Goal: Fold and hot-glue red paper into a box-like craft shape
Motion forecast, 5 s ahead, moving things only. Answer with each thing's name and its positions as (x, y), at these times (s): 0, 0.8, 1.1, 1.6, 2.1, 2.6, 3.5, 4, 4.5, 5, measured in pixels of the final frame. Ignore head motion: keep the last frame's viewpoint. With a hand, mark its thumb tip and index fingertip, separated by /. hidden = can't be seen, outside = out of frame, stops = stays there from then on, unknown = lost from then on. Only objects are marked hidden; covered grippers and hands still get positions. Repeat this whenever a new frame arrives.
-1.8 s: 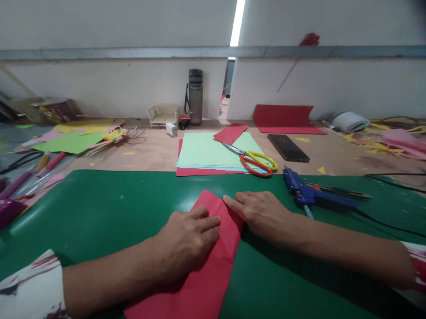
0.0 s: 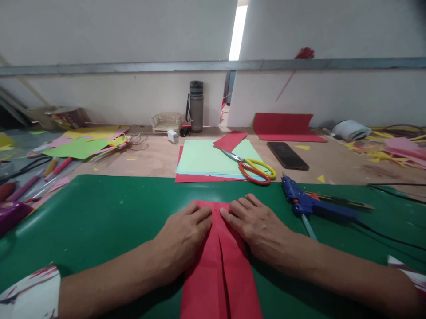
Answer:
left hand: (208, 231)/(213, 226) (203, 233)/(209, 226) (205, 229)/(214, 222) (213, 234)/(224, 224) (216, 235)/(219, 229) (217, 235)/(219, 229) (217, 234)/(221, 228) (217, 234)/(222, 227) (216, 234)/(220, 226) (214, 233)/(218, 229)
right hand: (238, 226)/(225, 221) (234, 221)/(221, 215) (236, 224)/(225, 219) (236, 212)/(233, 220) (233, 212)/(224, 213) (224, 202)/(223, 205) (226, 202)/(218, 206) (222, 206)/(218, 208) (224, 203)/(221, 208) (222, 202)/(219, 205)

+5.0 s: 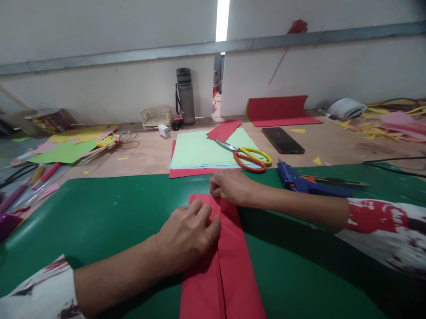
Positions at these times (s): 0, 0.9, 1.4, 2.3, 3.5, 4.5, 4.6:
left hand: (211, 225)/(215, 221) (206, 232)/(215, 222) (200, 218)/(208, 212) (198, 222)/(207, 214) (222, 247)/(215, 227) (222, 246)/(216, 224) (222, 247)/(216, 223)
right hand: (218, 193)/(216, 196) (257, 213)/(225, 202) (242, 209)/(219, 200) (252, 249)/(234, 218) (234, 258)/(221, 216) (231, 248)/(215, 214) (230, 249)/(216, 216)

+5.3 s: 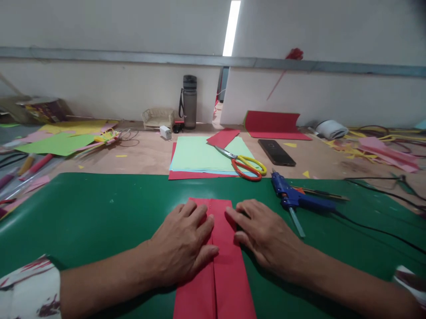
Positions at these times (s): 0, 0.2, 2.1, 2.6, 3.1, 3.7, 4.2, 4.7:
blue hot glue gun: (295, 198) (295, 198) (292, 192) (307, 191) (254, 180) (240, 192) stops
left hand: (218, 248)/(211, 231) (218, 249)/(212, 231) (211, 239)/(213, 238) (219, 250)/(223, 232) (231, 263)/(221, 256) (230, 265)/(219, 251) stops
right hand: (236, 227)/(226, 212) (233, 237)/(226, 219) (288, 197)/(282, 191) (310, 203)/(301, 193) (257, 202)/(263, 196) (248, 211)/(251, 207) (248, 212)/(253, 209) (247, 212)/(243, 206)

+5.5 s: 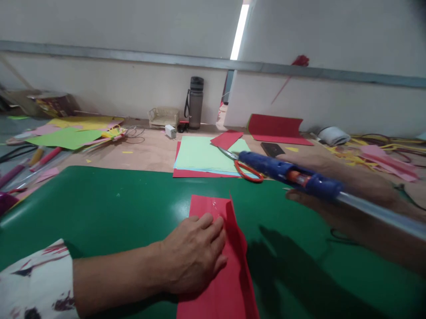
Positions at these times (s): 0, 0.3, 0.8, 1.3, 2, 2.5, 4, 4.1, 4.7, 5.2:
blue hot glue gun: (293, 175) (294, 188) (286, 198) (295, 204) stops
left hand: (228, 259)/(222, 243) (227, 258)/(224, 242) (227, 258)/(224, 239) (220, 242)/(235, 227) (217, 246)/(218, 242) stops
right hand: (297, 189)/(280, 158) (328, 204)/(301, 182) (286, 209)/(278, 194) (236, 218)/(227, 210) (248, 271)/(231, 236) (231, 256)/(222, 219) (217, 217)/(210, 199) (219, 213)/(213, 197) (230, 218)/(217, 214) (227, 218)/(216, 213)

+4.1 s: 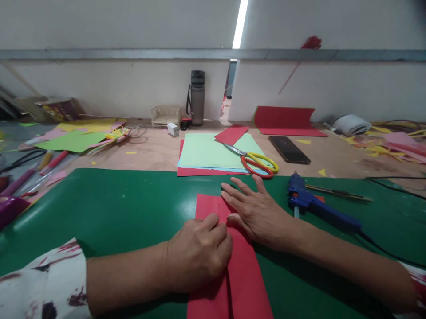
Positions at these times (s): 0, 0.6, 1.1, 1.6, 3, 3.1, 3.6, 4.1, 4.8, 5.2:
folded red paper: (227, 255) (227, 255) (227, 256) (227, 255) (228, 259) (228, 259) (228, 258) (229, 274) (229, 266) (236, 267)
left hand: (228, 246)/(224, 246) (226, 246)/(226, 244) (226, 246)/(227, 244) (227, 247)/(228, 242) (227, 247)/(227, 245) (226, 246)/(224, 247) (225, 246)/(221, 251) (215, 229)/(226, 223) (208, 234)/(227, 241) (207, 203)/(213, 211)
right hand: (228, 213)/(220, 196) (240, 219)/(226, 214) (237, 218)/(224, 213) (238, 218)/(222, 211) (229, 201)/(233, 210) (229, 201)/(233, 210) (231, 204)/(233, 212) (242, 209)/(241, 216) (261, 266)/(239, 275) (258, 264)/(242, 272)

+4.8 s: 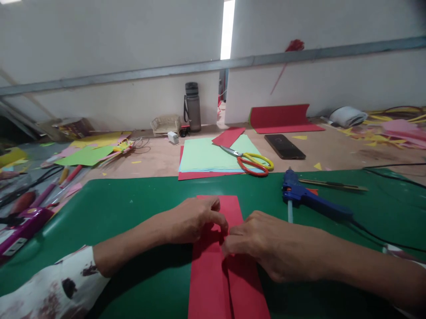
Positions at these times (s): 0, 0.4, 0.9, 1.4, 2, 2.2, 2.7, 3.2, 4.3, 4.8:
folded red paper: (226, 256) (232, 257) (243, 251) (241, 252) (230, 252) (231, 249) (228, 242) (228, 249) (224, 250) (225, 252)
left hand: (207, 230)/(224, 235) (203, 201)/(209, 208) (210, 222)/(214, 226) (215, 219)/(225, 225) (211, 231)/(224, 235) (204, 223)/(213, 232) (203, 219)/(214, 227) (209, 226)/(218, 237) (195, 232)/(200, 237) (190, 207)/(194, 209)
right hand: (254, 254)/(233, 263) (251, 253)/(237, 261) (260, 238)/(250, 250) (258, 233)/(252, 245) (243, 234)/(242, 245) (245, 234)/(242, 242) (235, 217)/(220, 213) (226, 219)/(219, 225) (225, 227)/(220, 235) (226, 229)/(217, 235)

